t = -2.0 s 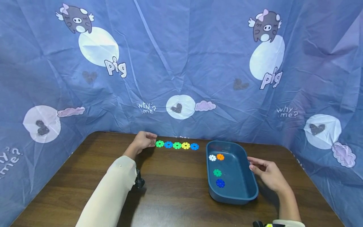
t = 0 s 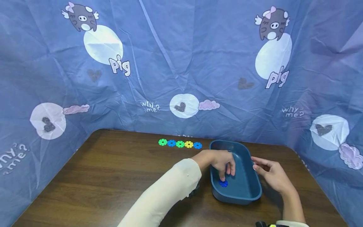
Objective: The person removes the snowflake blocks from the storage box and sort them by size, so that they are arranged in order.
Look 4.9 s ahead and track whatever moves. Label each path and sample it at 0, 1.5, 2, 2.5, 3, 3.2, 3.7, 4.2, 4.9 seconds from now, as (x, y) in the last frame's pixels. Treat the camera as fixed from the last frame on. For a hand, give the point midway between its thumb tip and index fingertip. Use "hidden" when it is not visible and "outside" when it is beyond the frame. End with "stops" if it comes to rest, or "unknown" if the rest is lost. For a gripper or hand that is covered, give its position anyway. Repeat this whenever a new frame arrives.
small dark blue snowflake block: (223, 183) (234, 177) (224, 155) (199, 139) (172, 135) (162, 135) (155, 140) (155, 142) hidden
left hand: (224, 175) (230, 171) (220, 150) (195, 136) (169, 132) (160, 132) (153, 137) (152, 138) (172, 131)

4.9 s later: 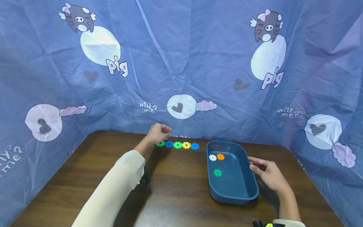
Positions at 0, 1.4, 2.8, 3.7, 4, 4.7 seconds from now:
small green snowflake block: (218, 173) (218, 174) (226, 168) (195, 137) (176, 135) (149, 137)
left hand: (169, 132) (218, 169) (223, 165) (193, 134) (174, 132) (147, 135)

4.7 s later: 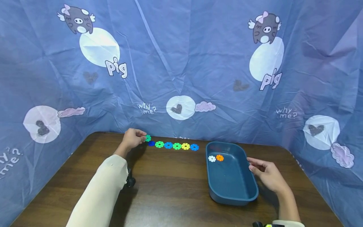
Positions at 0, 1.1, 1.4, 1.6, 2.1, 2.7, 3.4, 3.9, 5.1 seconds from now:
orange snowflake block: (220, 158) (220, 158) (220, 158) (220, 158) (220, 158) (225, 163) (232, 170) (232, 172) (230, 164)
left hand: (146, 136) (143, 137) (160, 132) (178, 131) (213, 140) (228, 157) (231, 170) (230, 169) (227, 159)

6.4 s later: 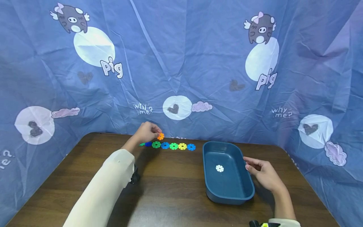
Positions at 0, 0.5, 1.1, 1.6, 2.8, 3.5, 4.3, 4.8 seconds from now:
orange snowflake block: (161, 136) (141, 140) (135, 142) stops
left hand: (159, 133) (140, 137) (133, 139) (134, 138) (193, 139) (220, 161) (220, 168) (220, 166)

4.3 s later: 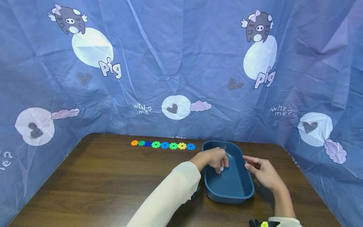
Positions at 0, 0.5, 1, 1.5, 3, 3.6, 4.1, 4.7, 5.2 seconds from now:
white snowflake block: (221, 168) (222, 169) (222, 169) (223, 162) (150, 137) (127, 139) (126, 141) stops
left hand: (219, 167) (220, 166) (220, 166) (220, 158) (150, 134) (127, 137) stops

